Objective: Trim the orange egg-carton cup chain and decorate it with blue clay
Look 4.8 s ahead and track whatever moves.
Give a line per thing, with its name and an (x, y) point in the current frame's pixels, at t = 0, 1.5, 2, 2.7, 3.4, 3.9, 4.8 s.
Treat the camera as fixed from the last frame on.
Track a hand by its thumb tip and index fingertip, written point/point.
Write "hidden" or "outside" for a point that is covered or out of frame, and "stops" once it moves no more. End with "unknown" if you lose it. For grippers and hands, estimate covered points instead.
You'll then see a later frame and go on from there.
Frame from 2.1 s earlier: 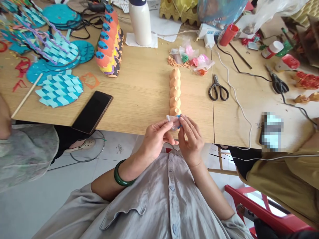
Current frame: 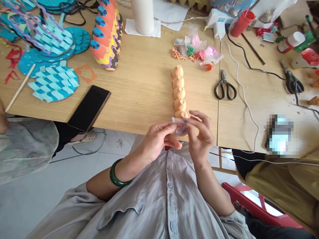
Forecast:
lump of blue clay: (184, 123) (187, 121) (182, 122) (181, 121) (185, 122) (192, 122) (188, 122)

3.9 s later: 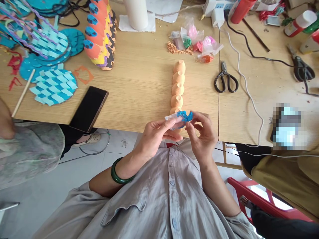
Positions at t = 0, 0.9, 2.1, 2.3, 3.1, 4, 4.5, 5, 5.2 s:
small clear plastic bag of blue clay: (174, 120) (170, 121) (169, 125) (170, 127) (171, 122) (169, 121) stops
lump of blue clay: (189, 117) (185, 117) (190, 113) (175, 121) (188, 118) (180, 118) (180, 119) (184, 122) (185, 121)
left hand: (177, 118)/(183, 121) (171, 117)/(179, 120) (170, 128)/(177, 126) (172, 131)/(178, 128) (174, 123)/(180, 124) (172, 129)/(177, 128) (173, 128)/(178, 123) (172, 127)/(176, 123) (168, 121)/(174, 122)
right hand: (186, 123)/(187, 114) (185, 123)/(186, 116) (191, 114)/(183, 113) (181, 119)/(174, 118) (193, 116)/(186, 116) (179, 124)/(179, 111) (187, 118)/(183, 118) (179, 123)/(179, 121) (191, 116)/(189, 119)

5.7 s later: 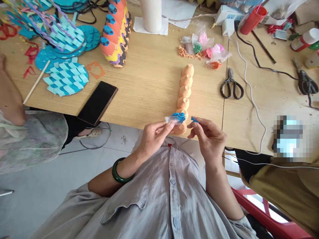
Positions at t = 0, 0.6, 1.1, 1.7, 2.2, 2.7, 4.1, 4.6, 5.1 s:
lump of blue clay: (194, 119) (181, 123) (200, 117) (186, 119) (190, 120) (181, 120) (200, 116) (181, 118) (185, 120)
left hand: (175, 123)/(180, 122) (178, 130)/(182, 129) (176, 128)/(182, 126) (178, 122)/(182, 122) (178, 121)/(183, 122) (178, 126)/(181, 129) (177, 118)/(181, 125) (179, 121)/(182, 125) (179, 123)/(180, 127)
right hand: (193, 123)/(192, 118) (186, 122)/(183, 121) (210, 113)/(196, 115) (187, 124)/(186, 117) (193, 122)/(190, 117) (187, 123)/(184, 122) (189, 122)/(199, 114) (184, 124)/(180, 116) (183, 125)/(183, 114)

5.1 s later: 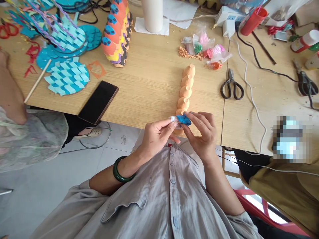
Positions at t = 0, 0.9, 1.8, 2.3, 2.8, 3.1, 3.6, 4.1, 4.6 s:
small clear plastic bag of blue clay: (175, 121) (178, 128) (178, 126) (175, 119) stops
lump of blue clay: (185, 120) (184, 131) (190, 122) (193, 118) (186, 119) (190, 117) (185, 118) stops
left hand: (179, 122)/(180, 126) (179, 131)/(179, 136) (178, 129)/(181, 132) (178, 127)/(181, 125) (180, 129)/(180, 134) (181, 128)/(183, 128) (179, 124)/(180, 130) (179, 124)/(182, 129) (177, 125)/(180, 131)
right hand: (183, 125)/(183, 113) (182, 128)/(178, 126) (196, 114)/(190, 117) (191, 123)/(191, 110) (182, 121)/(183, 117) (182, 122)/(186, 110) (186, 118)/(184, 115) (189, 115)/(184, 114) (188, 114)/(183, 112)

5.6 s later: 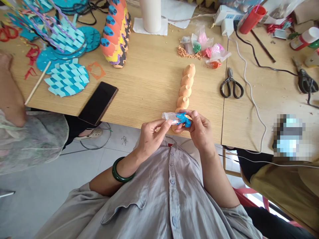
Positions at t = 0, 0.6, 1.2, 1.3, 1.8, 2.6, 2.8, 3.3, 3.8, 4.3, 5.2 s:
small clear plastic bag of blue clay: (171, 119) (173, 122) (172, 122) (174, 121) (180, 120) (175, 123) (179, 120) (173, 108) (165, 115) (170, 104) (177, 111)
lump of blue clay: (186, 121) (185, 121) (179, 121) (180, 117) (203, 110) (182, 120) (209, 110) (209, 111) (197, 108) (209, 103) (188, 108)
left hand: (171, 120)/(175, 127) (171, 119)/(176, 125) (172, 113)/(176, 122) (174, 114)/(178, 122) (177, 115)/(180, 125) (175, 117)/(179, 126) (173, 115)/(179, 120) (168, 107)/(173, 109) (161, 113)/(166, 115) (166, 101)/(173, 105) (182, 112)/(186, 111)
right hand: (190, 111)/(179, 112) (192, 114)/(189, 115) (179, 123)/(176, 115) (182, 119)/(178, 112) (200, 112)/(193, 105) (194, 115)/(186, 110) (217, 107)/(205, 104) (217, 108)/(205, 104) (200, 108)/(195, 103) (213, 102)/(205, 96) (194, 105)/(185, 101)

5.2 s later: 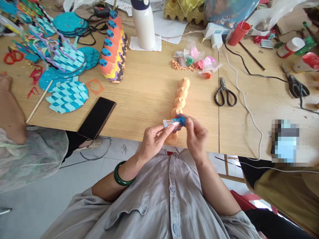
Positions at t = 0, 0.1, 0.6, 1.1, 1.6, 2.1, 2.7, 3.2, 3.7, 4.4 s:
lump of blue clay: (182, 121) (189, 121) (194, 121) (199, 117) (183, 121) (189, 120) (194, 120) (181, 122) (190, 122) (202, 121)
left hand: (176, 126)/(180, 123) (175, 125)/(181, 123) (177, 128)/(183, 124) (175, 127)/(180, 121) (178, 133)/(184, 130) (176, 132)/(182, 127) (177, 127)/(181, 126) (177, 131)/(181, 128) stops
right hand: (188, 118)/(179, 114) (200, 114)/(187, 111) (195, 118)/(194, 114) (197, 123)/(206, 107) (188, 125)/(186, 117) (204, 118)/(198, 112) (193, 121)/(193, 118) (188, 126)/(183, 120) (185, 126)/(186, 117) (198, 122)/(199, 114)

